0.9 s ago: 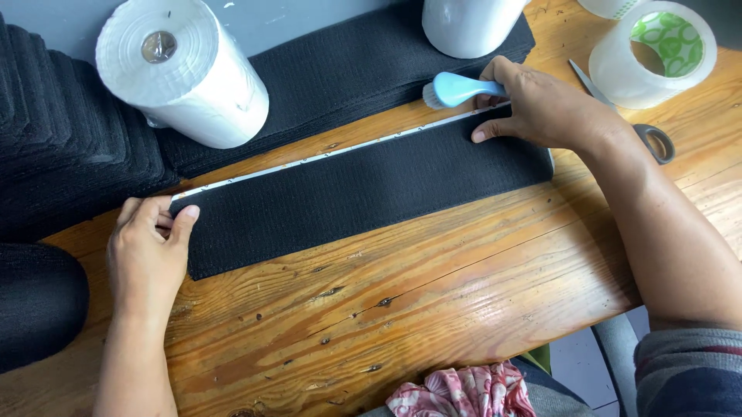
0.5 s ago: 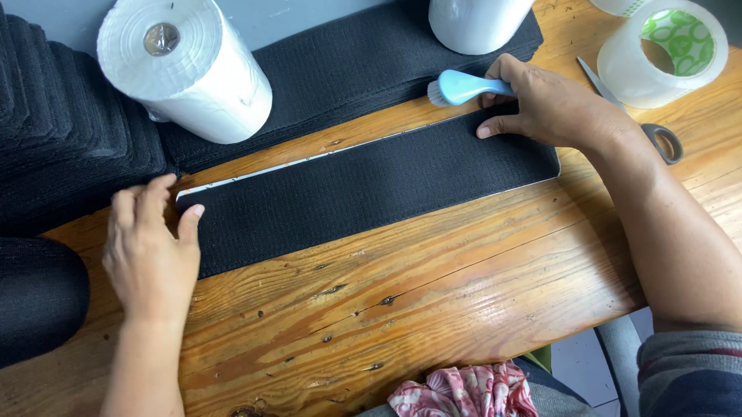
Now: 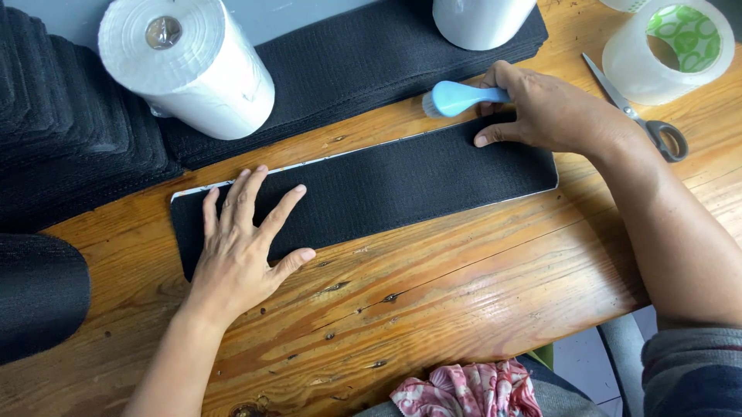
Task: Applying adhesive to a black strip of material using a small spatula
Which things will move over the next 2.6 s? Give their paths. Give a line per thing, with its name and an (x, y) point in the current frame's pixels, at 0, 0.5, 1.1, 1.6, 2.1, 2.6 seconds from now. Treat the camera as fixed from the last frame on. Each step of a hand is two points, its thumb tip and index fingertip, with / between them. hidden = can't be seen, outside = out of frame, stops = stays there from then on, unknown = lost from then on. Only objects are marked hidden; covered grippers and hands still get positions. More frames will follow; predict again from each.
small light blue brush: (461, 98) (392, 157) (371, 193) (364, 221) (386, 163) (387, 188)
left hand: (311, 251)/(300, 187) (315, 250)/(302, 189) (314, 249)/(302, 188) (314, 251)/(302, 189) (315, 256)/(307, 194) (319, 257)/(313, 197)
right hand: (481, 145)/(488, 104) (420, 162)/(401, 136) (402, 199)/(382, 183) (394, 220)/(368, 203) (415, 165)/(397, 145) (417, 191)/(397, 173)

